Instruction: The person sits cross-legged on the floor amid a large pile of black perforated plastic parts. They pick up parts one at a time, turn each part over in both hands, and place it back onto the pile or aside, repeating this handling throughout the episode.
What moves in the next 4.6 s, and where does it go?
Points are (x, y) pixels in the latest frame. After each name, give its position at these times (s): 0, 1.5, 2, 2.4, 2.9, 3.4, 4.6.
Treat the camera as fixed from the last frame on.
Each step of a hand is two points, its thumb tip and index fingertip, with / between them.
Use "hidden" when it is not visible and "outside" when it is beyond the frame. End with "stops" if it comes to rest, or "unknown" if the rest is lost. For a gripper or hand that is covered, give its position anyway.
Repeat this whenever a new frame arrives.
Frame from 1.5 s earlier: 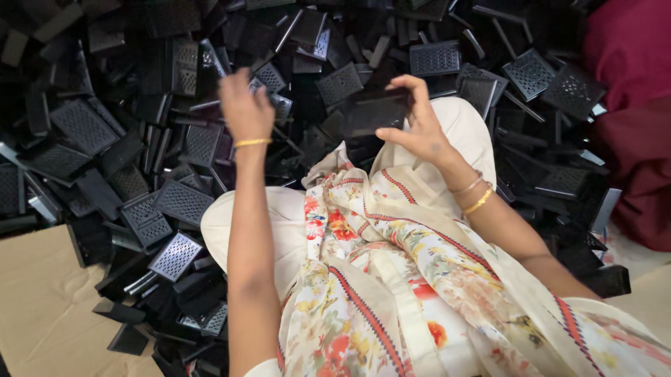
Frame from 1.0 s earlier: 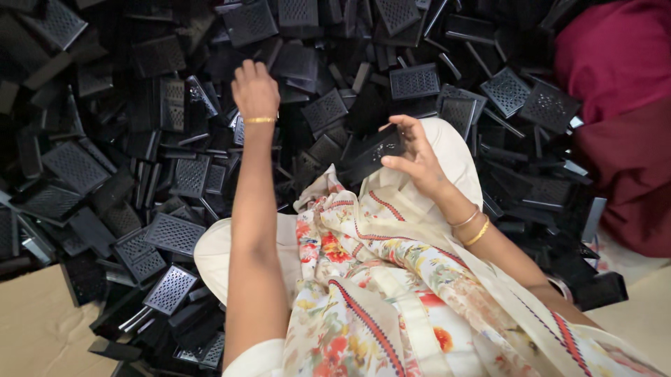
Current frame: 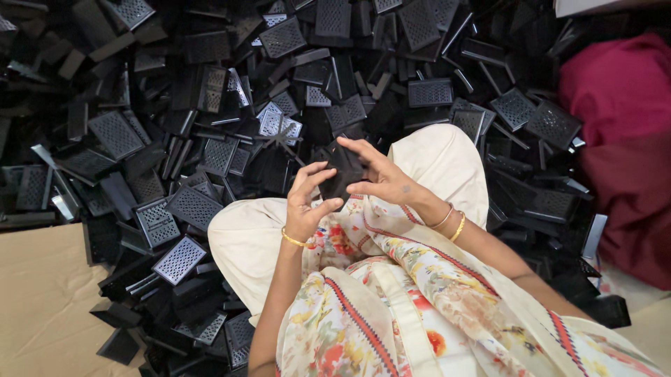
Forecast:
black perforated plastic part: hidden hidden hidden hidden (339, 149) (339, 149) (317, 194)
left hand: (340, 202)/(333, 171) (351, 182)/(348, 168) (355, 179)/(355, 167) (344, 183)/(341, 172) (316, 188)/(314, 176) (314, 192)/(312, 183) (313, 196)/(317, 177)

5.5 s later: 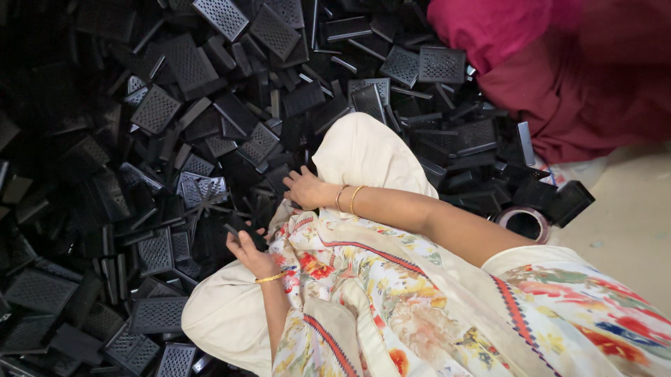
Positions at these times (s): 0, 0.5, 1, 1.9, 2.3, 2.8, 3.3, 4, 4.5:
black perforated plastic part: (245, 236) (243, 234) (276, 236) (253, 218) (253, 219) (253, 211) (260, 220) (265, 222) (264, 196)
black perforated plastic part: hidden (284, 206) (271, 208) (266, 205) (257, 210) (261, 204) (265, 209) (270, 209) (271, 190)
left hand: (242, 233)/(236, 227) (238, 235)/(233, 227) (257, 230)/(251, 214) (270, 221)/(239, 210) (274, 227)/(239, 209) (281, 225)/(246, 211) (290, 241)/(257, 226) (294, 249)/(263, 228) (276, 228)/(250, 217)
right hand: (296, 209)/(290, 196) (277, 202)/(267, 196) (265, 204)/(253, 203) (268, 205)/(249, 190) (270, 221)/(245, 202) (267, 200)/(245, 180) (280, 225)/(244, 193) (288, 234)/(249, 199) (273, 181)/(261, 165)

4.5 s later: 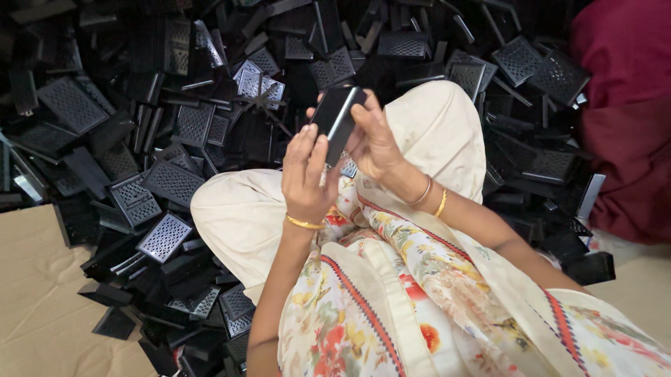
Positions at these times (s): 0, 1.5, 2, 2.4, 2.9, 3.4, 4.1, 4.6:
black perforated plastic part: hidden hidden hidden hidden (377, 37) (369, 82) hidden hidden
black perforated plastic part: hidden hidden hidden hidden hidden hidden (369, 37) (304, 137)
black perforated plastic part: hidden hidden hidden hidden hidden hidden (379, 5) (336, 186)
left hand: (331, 159)/(319, 135) (313, 157)/(301, 140) (306, 167)/(297, 151) (307, 162)/(300, 147) (307, 163)/(301, 149) (306, 161)/(301, 148) (302, 156)/(296, 144) (304, 166)/(292, 110)

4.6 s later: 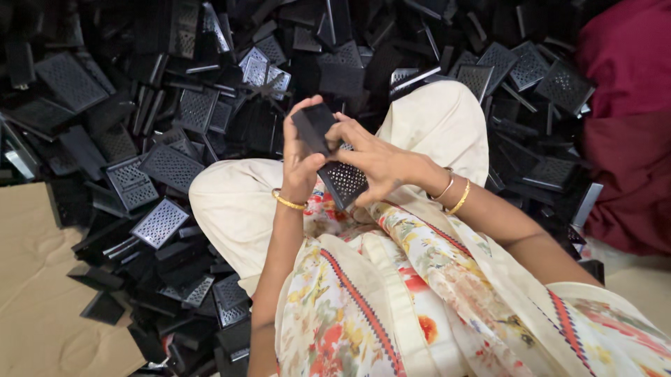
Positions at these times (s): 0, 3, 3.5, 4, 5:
black perforated plastic part: hidden outside outside outside (307, 142)
left hand: (315, 156)/(304, 99) (322, 133)/(292, 104) (315, 152)/(299, 132) (315, 151)/(305, 134) (292, 156)/(294, 133)

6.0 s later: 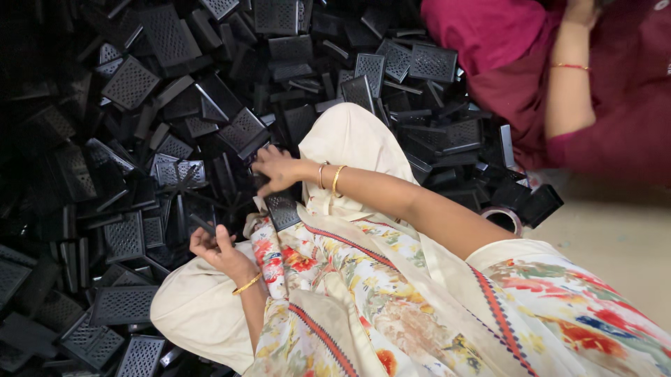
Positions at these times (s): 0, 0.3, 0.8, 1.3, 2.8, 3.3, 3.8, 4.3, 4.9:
black perforated plastic part: (206, 227) (206, 226) (238, 216) (246, 219) (236, 218) (240, 217) (238, 218) (294, 191) (286, 189)
black perforated plastic part: (264, 168) (263, 167) (253, 203) (260, 211) (267, 210) stops
black perforated plastic part: hidden hidden hidden hidden hidden hidden (322, 27) (312, 168) (303, 169)
left hand: (219, 227)/(204, 229) (221, 227)/(204, 228) (252, 220)/(234, 210) (259, 221)/(241, 209) (251, 219)/(230, 213) (255, 219)/(234, 212) (254, 219)/(232, 212) (313, 211)/(290, 187) (309, 212)/(288, 186)
right hand: (263, 195)/(254, 173) (263, 186)/(250, 174) (242, 199)/(227, 181) (245, 212)/(228, 199) (271, 148)/(264, 124) (325, 32)/(337, 8) (320, 55)/(317, 13) (322, 201)/(284, 149) (311, 209)/(279, 140)

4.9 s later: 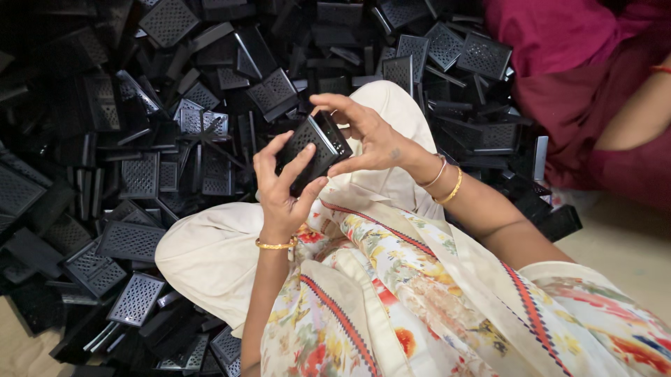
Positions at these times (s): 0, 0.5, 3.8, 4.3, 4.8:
black perforated plastic part: hidden hidden hidden (352, 10) (303, 95)
left hand: (327, 180)/(312, 149) (322, 187)/(310, 157) (256, 196)/(236, 182) (256, 195)/(238, 182) (294, 174)/(258, 154)
right hand: (331, 177)/(312, 100) (327, 187)/(309, 112) (355, 20)/outside (350, 30)/(348, 15) (308, 105)/(311, 89)

